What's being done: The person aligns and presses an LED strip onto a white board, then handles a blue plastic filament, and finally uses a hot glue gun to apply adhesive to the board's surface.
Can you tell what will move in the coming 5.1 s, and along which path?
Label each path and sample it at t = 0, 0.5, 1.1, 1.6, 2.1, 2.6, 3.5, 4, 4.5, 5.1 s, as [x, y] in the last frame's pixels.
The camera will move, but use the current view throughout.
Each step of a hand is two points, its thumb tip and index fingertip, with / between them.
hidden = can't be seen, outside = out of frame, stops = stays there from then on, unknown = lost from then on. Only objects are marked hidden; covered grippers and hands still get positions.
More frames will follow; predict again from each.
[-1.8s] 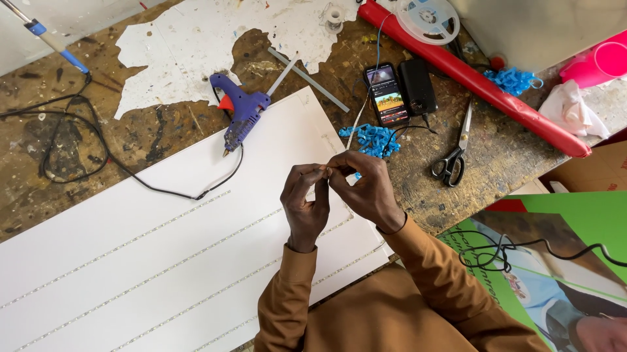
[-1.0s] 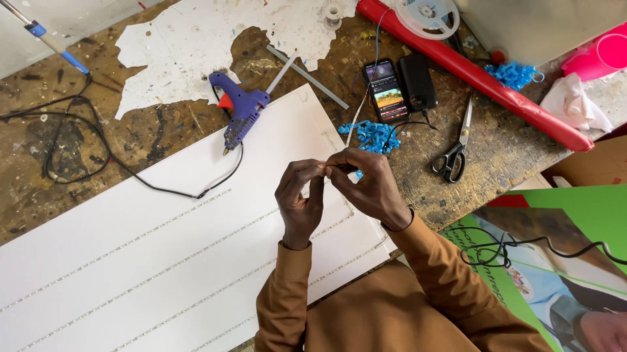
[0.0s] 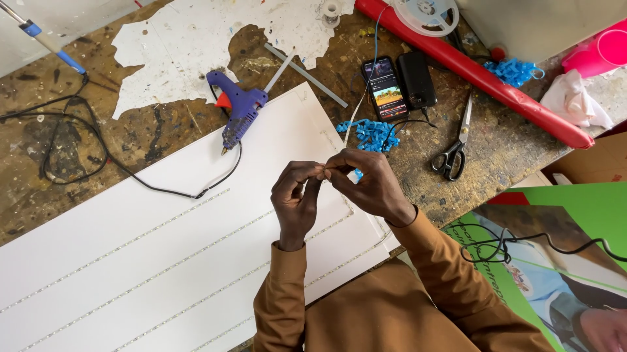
white LED strip: [325, 171] [326, 170] [324, 170] [321, 171] [321, 171] [321, 171] [296, 170] [287, 197] [269, 188] [237, 184]
left hand: [320, 171]/[323, 168] [322, 171]/[324, 171] [318, 169]/[322, 170] [317, 170]/[321, 172] [316, 171]/[320, 170] [319, 178]/[319, 171] [290, 171]/[291, 173] [271, 197]/[270, 196] [231, 196]/[236, 197] [217, 188]/[220, 185]
right hand: [329, 168]/[322, 167] [329, 171]/[325, 168] [322, 170]/[323, 165] [321, 170]/[321, 168] [325, 169]/[320, 167] [325, 169]/[323, 168] [367, 153]/[366, 125] [299, 193]/[297, 194] [284, 183]/[284, 186] [254, 182]/[256, 185]

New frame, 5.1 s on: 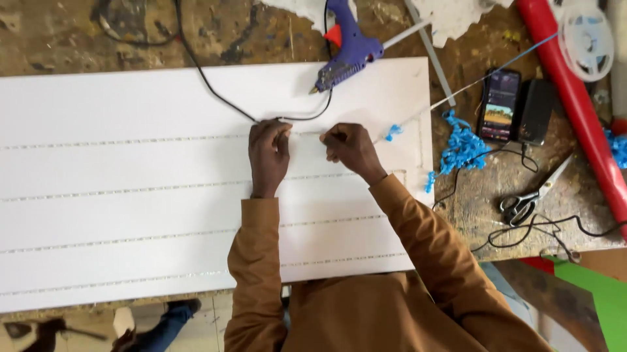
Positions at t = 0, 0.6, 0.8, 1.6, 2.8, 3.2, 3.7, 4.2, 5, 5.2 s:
white LED strip: [308, 133] [307, 131] [307, 131] [307, 131] [311, 131] [323, 128] [355, 127] stops
blue peel-off backing tape: [394, 132] [394, 132] [394, 132] [394, 132] [394, 132] [394, 132] [422, 129] [415, 133] [411, 129] [411, 128]
left hand: [285, 128]/[291, 126] [284, 129]/[290, 126] [284, 127]/[291, 126] [288, 127]/[292, 125] [299, 127]/[292, 124] [299, 129]/[292, 129] stops
right hand: [325, 139]/[324, 143] [326, 137]/[323, 141] [326, 137]/[323, 141] [325, 137]/[323, 140] [324, 137]/[322, 139] [347, 128]/[352, 131] [403, 124]/[416, 127] [402, 125]/[411, 134] stops

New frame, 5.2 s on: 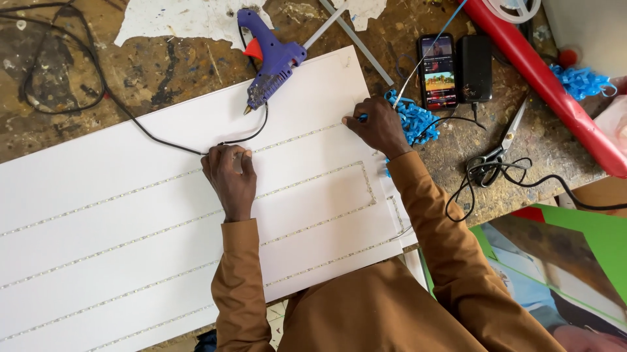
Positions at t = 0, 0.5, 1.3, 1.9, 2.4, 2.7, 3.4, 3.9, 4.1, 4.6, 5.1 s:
white LED strip: [299, 137] [325, 129] [347, 122] [362, 117] [352, 119] [350, 119] [349, 118] [347, 117] [347, 116] [347, 117] [352, 93]
blue peel-off backing tape: [362, 117] [363, 117] [369, 115] [382, 106] [401, 79] [400, 68] [387, 65] [390, 61] [388, 61] [386, 63] [364, 49]
left hand: [245, 155]/[245, 156] [317, 159]/[305, 139] [361, 149]/[344, 125] [363, 139]/[341, 119] [350, 138]/[348, 126] [350, 141]/[350, 125] [352, 140]/[354, 120] [351, 138]/[346, 122] stops
right hand: [348, 120]/[358, 124] [348, 120]/[358, 125] [356, 113]/[360, 121] [377, 109]/[370, 100] [357, 109]/[357, 112] [346, 112]/[346, 111] [344, 114]/[343, 109] [346, 112]/[345, 111] [343, 111]/[340, 106] [343, 111]/[342, 110] [353, 63]/[350, 61]

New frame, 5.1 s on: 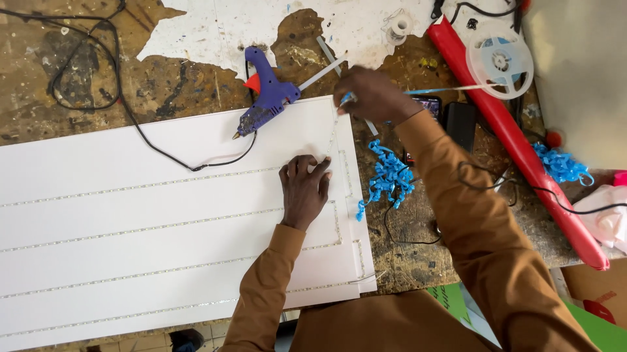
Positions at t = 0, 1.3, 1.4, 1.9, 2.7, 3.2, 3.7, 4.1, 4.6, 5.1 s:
blue hot glue gun: [268, 95] [268, 95] [268, 95] [268, 95] [268, 95] [269, 92] [310, 114] [313, 106] [312, 112] [313, 120]
left hand: [328, 174]/[329, 163] [326, 109]/[326, 114] [327, 109]/[326, 114] [328, 112]/[324, 116] [328, 114]/[322, 114] [274, 117]/[270, 97] [290, 114]/[303, 101] [290, 149]/[293, 138] [318, 142]/[311, 127] [333, 130]/[350, 115]
right hand: [336, 109]/[334, 107] [335, 163]/[323, 159] [336, 164]/[324, 159] [336, 164]/[326, 158] [335, 165]/[325, 160] [334, 164]/[325, 159] [317, 150]/[314, 129] [335, 148]/[322, 123] [329, 155]/[321, 123] [344, 157]/[330, 129]

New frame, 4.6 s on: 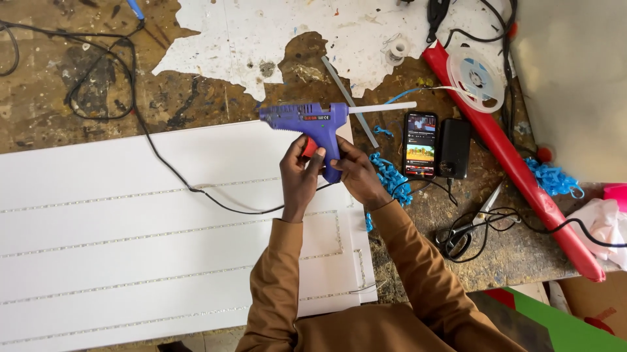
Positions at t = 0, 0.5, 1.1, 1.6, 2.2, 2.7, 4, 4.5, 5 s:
blue hot glue gun: [313, 121] [315, 128] [356, 109] [307, 82] [291, 33] stops
white plastic LED strip reel: [475, 79] [475, 79] [475, 79] [475, 79] [475, 79] [475, 79] [401, 50] [140, 140] [152, 143]
white LED strip: hidden hidden [327, 148] [327, 148] [327, 122] [331, 107] [375, 130] [265, 118] [298, 124]
blue peel-off backing tape: hidden hidden hidden hidden [336, 110] [344, 102] hidden [317, 114] [317, 114]
left hand: [320, 149]/[313, 135] [335, 134]/[350, 121] [298, 197]/[302, 191] [282, 80]/[280, 72] [327, 117]/[327, 101] [325, 109]/[323, 109] [375, 82]/[373, 75] [174, 134]/[171, 126] [293, 136]/[290, 114]
right hand: [330, 161]/[322, 131] [344, 163]/[331, 137] [364, 135]/[357, 126] [309, 96]/[311, 87] [332, 149]/[326, 138] [370, 107]/[372, 102] [394, 144]/[390, 135] [311, 170]/[311, 154] [313, 129]/[329, 108]

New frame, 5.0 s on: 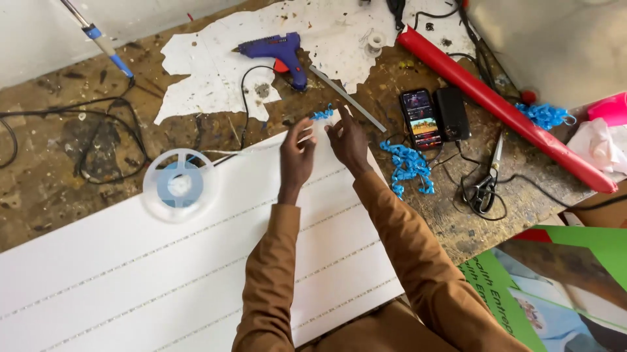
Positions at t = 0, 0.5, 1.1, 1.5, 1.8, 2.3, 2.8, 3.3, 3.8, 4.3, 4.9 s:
white LED strip: [321, 121] [326, 122] [317, 114] [327, 123] [327, 125] [326, 124] [326, 122] [318, 125] [314, 127] [313, 127] [303, 133]
blue peel-off backing tape: [321, 114] [318, 123] [188, 128] [247, 130] stops
left hand: [315, 136]/[307, 117] [317, 117]/[322, 114] [181, 138]/[139, 114] [324, 134]/[338, 113] [321, 126]/[322, 126] [322, 130]/[320, 133] [322, 128]/[318, 134] [306, 134]/[297, 140] [299, 137]/[293, 144] stops
right hand: [328, 128]/[337, 104] [329, 122]/[340, 106] [330, 127]/[328, 123] [332, 129]/[332, 124] [332, 132]/[335, 119] [334, 124]/[330, 123] [331, 122]/[332, 120] [333, 122]/[333, 121] [332, 120]/[333, 120] [332, 119]/[333, 121] [306, 152]/[298, 140]

